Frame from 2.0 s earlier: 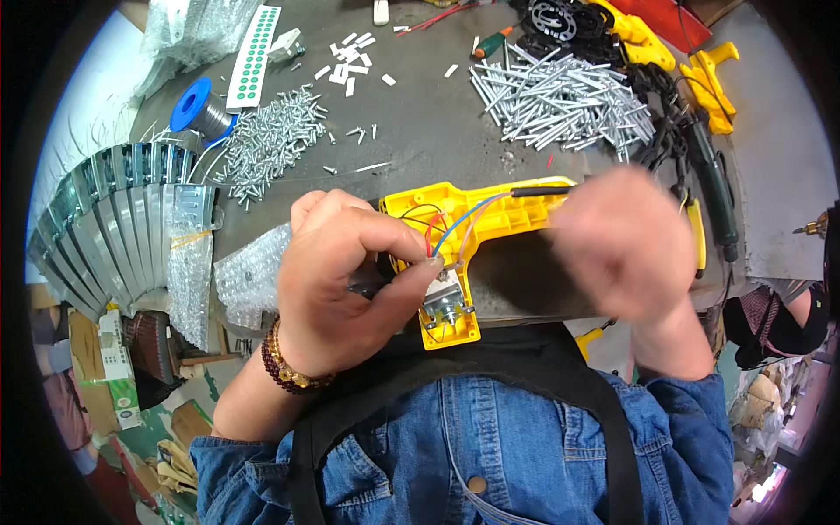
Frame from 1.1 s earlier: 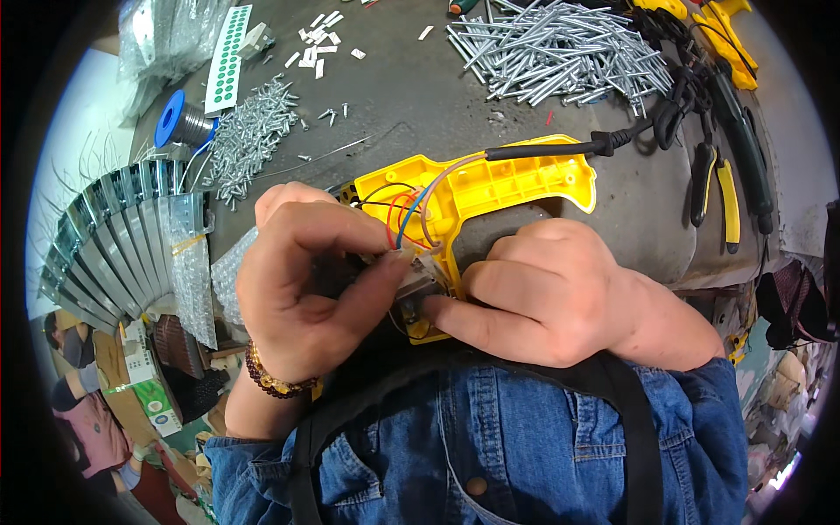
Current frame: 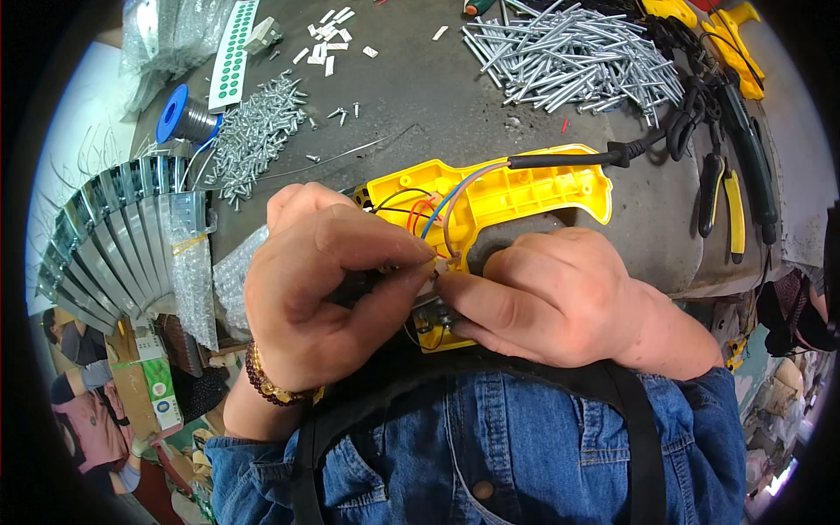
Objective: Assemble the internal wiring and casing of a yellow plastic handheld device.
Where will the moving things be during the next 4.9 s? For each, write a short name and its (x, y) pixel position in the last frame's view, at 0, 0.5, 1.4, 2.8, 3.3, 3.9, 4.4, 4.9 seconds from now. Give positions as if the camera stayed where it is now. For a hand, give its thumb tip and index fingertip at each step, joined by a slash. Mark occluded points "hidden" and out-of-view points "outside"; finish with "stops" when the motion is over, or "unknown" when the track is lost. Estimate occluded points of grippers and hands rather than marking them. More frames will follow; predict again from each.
yellow handheld device body with wrapped blade: (430, 215) (431, 216) (434, 221) (433, 222) (426, 214) (408, 241) (403, 234) (418, 225)
left hand: (393, 272)/(396, 254) (392, 298)/(403, 283) (363, 266)/(366, 244) (374, 256)/(374, 243) (442, 357)/(408, 273) (450, 336)/(428, 256) (440, 320)/(418, 254) (440, 326)/(414, 253)
right hand: (481, 316)/(452, 284) (486, 339)/(460, 326) (459, 338)/(462, 322) (451, 333)/(456, 303) (461, 330)/(442, 279) (427, 222)/(404, 205) (437, 230)/(403, 203) (463, 244)/(446, 224)

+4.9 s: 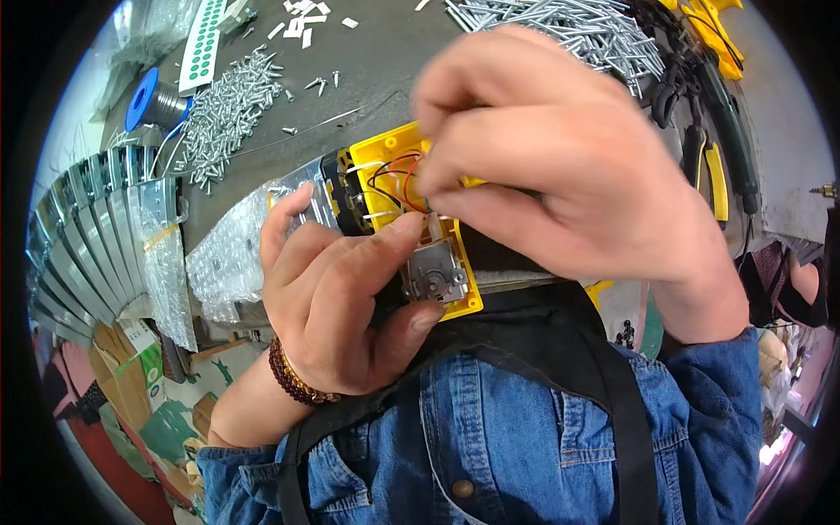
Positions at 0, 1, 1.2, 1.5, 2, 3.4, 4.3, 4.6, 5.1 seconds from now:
yellow handheld device body with wrapped blade: (409, 190) (416, 187) (417, 178) (442, 161) (444, 166) (428, 158) (380, 257) (380, 255) (373, 249)
yellow plastic casing cover: outside outside outside outside outside (770, 139) (459, 178) (410, 205) (392, 203)
black power cord: (663, 105) (633, 126) (593, 126) stops
left hand: (437, 300)/(407, 220) (408, 277)/(413, 233) (416, 272)/(415, 230) (426, 263)/(440, 196) (454, 274)/(426, 169) (438, 241)/(443, 167) (378, 289)/(348, 120) (392, 279)/(366, 155) (376, 278)/(362, 150)
right hand: (460, 207)/(445, 184) (628, 145)/(626, 114) (606, 145)/(600, 120) (610, 137)/(587, 119) outside (726, 130)/(670, 26) (495, 187)/(478, 102) (519, 317)/(464, 91) (485, 342)/(449, 83)

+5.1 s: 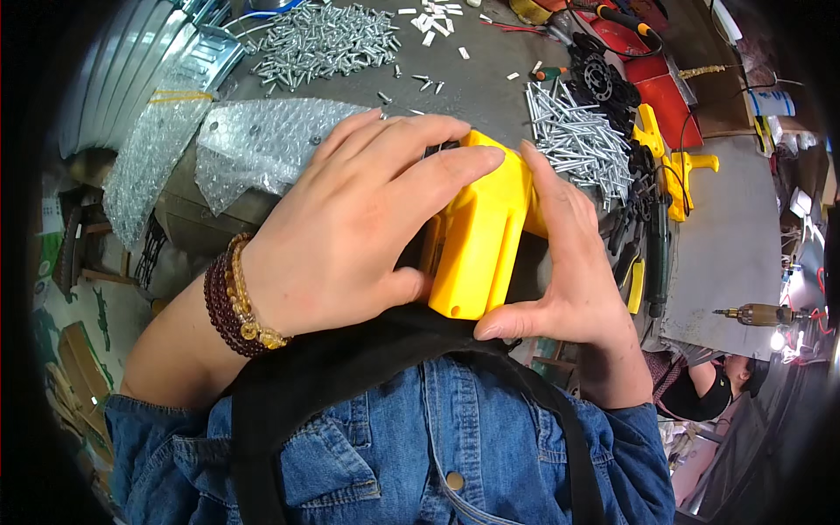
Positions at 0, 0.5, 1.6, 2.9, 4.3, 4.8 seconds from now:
yellow handheld device body with wrapped blade: (436, 230) (435, 201) (441, 233) (450, 206) (443, 205) (435, 192)
yellow plastic casing cover: (490, 203) (478, 206) (463, 252) (495, 213) (482, 234) (487, 237)
left hand: (398, 258)/(485, 157) (397, 255)/(465, 145) (503, 217)/(577, 124) (552, 183)/(549, 140) (539, 175)/(539, 166) (527, 181)/(522, 172)
right hand: (473, 340)/(536, 150) (472, 326)/(523, 140) (516, 189)/(520, 182) (577, 159)/(580, 152) (620, 150)/(621, 127) (426, 100)/(420, 81)

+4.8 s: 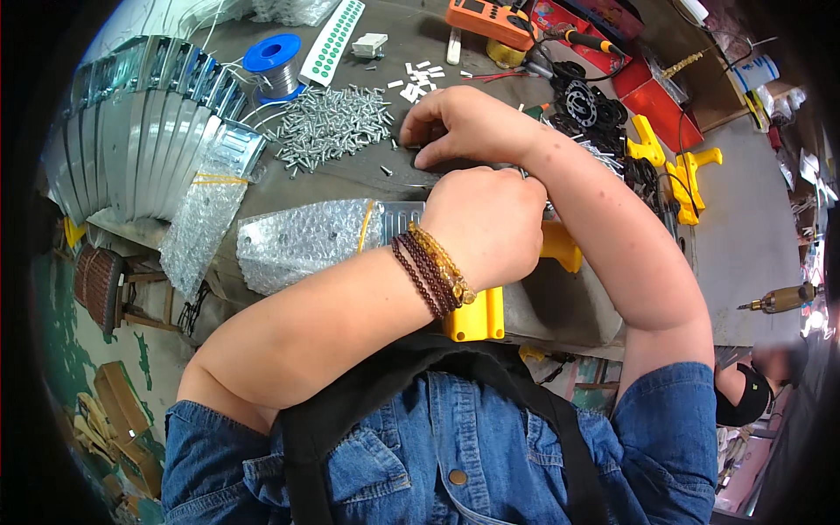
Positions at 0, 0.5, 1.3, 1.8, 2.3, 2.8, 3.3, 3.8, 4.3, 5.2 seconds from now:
yellow handheld device body with wrapped blade: (440, 243) (453, 242) (453, 238) (455, 238) (461, 240) (459, 240) (458, 241) (459, 250) (455, 242) (455, 242)
yellow plastic casing cover: (486, 276) (480, 247) (473, 244) (475, 244) (473, 242) (472, 242) (469, 246) (469, 254) (471, 248) (471, 248)
left hand: (516, 221)/(511, 214) (411, 157)/(415, 140) (448, 346)/(452, 331) (458, 359)/(477, 300) (446, 335)/(500, 258) (446, 340)/(496, 262) (449, 343)/(497, 268) (452, 339)/(496, 275) (422, 246)/(452, 203) (455, 190)/(448, 188)
right hand: (423, 163)/(415, 146) (437, 151)/(433, 139) (497, 342)/(496, 327) (553, 283)/(560, 267) (588, 271)/(579, 250) (572, 279)/(572, 230) (566, 289)/(565, 217) (561, 291)/(559, 226) (458, 159)/(448, 142) (580, 231)/(566, 214)

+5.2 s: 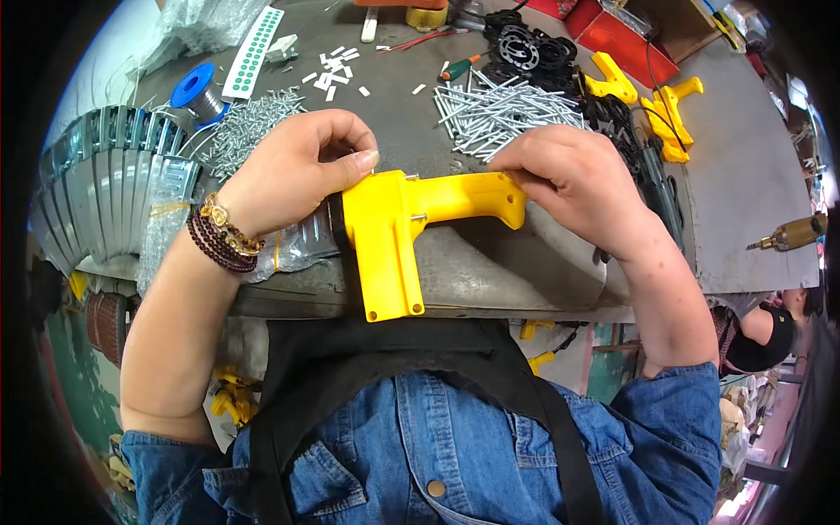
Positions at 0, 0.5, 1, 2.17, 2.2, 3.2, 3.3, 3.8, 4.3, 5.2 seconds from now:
yellow handheld device body with wrapped blade: (367, 217) (367, 217) (396, 233) (393, 240) (393, 242) (394, 234) (393, 236) (393, 238) (387, 228) (416, 202)
yellow plastic casing cover: (388, 220) (388, 220) (416, 231) (410, 242) (410, 244) (412, 240) (411, 242) (410, 244) (405, 238) (442, 244)
dark green electric screwdriver: (667, 199) (692, 200) (715, 201) (629, 131) (631, 133) (597, 88) (611, 101) (605, 107) (599, 94) (581, 233)
left hand: (370, 163)/(366, 163) (434, 187)/(441, 142) (454, 224)/(492, 168) (459, 230)/(488, 174) (459, 231)/(487, 176) (462, 234)/(491, 176) (463, 234)/(490, 175) (459, 234)/(482, 176) (459, 233)/(486, 180) (461, 182)/(463, 176)
right hand: (525, 180)/(500, 163) (614, 160)/(611, 131) (702, 194)/(704, 180) (684, 187)/(588, 62) (686, 193)/(588, 68) (670, 155)/(575, 52) (690, 168)/(613, 72) (715, 163)/(628, 71) (686, 176)/(576, 60) (624, 403)/(546, 317)

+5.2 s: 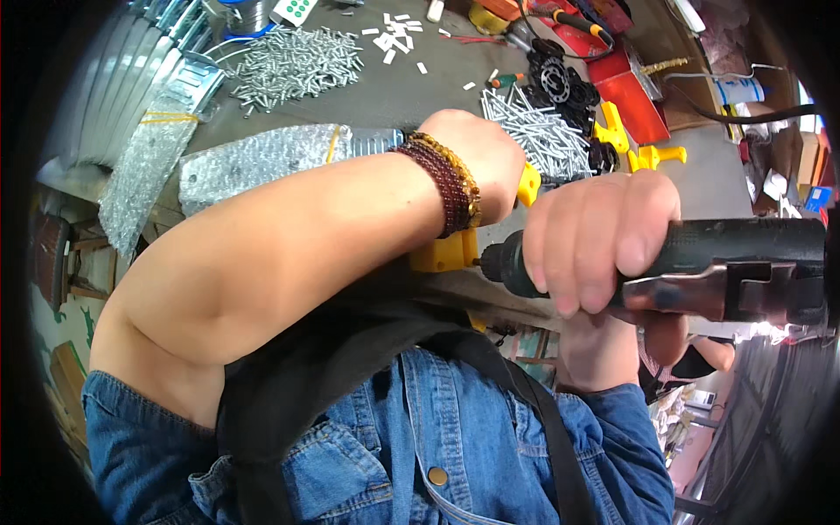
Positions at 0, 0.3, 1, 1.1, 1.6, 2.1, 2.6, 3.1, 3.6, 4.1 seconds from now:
yellow handheld device body with wrapped blade: (433, 190) (425, 190) (439, 228) (433, 212) (430, 224) (433, 222) stops
dark green electric screwdriver: (669, 265) (673, 280) (715, 301) (652, 272) (586, 268) (577, 270) (576, 266) (573, 270) (576, 271) (588, 249)
left hand: (483, 184)/(480, 178) (491, 183)/(480, 174) (457, 225)/(480, 164) (394, 246)/(437, 160) (382, 255)/(426, 174) (383, 254)/(441, 171) (392, 236)/(437, 167) (389, 238)/(440, 163) (390, 245)/(438, 168) (390, 258)/(444, 170)
right hand: (674, 361)/(636, 310) (658, 401)/(641, 316) (742, 362)/(697, 332) (699, 286)/(639, 256) (649, 275)/(637, 249) (639, 286)/(625, 263) (632, 286)/(617, 260) (631, 292)/(618, 262) (641, 290)/(629, 255) (655, 257)/(639, 240)

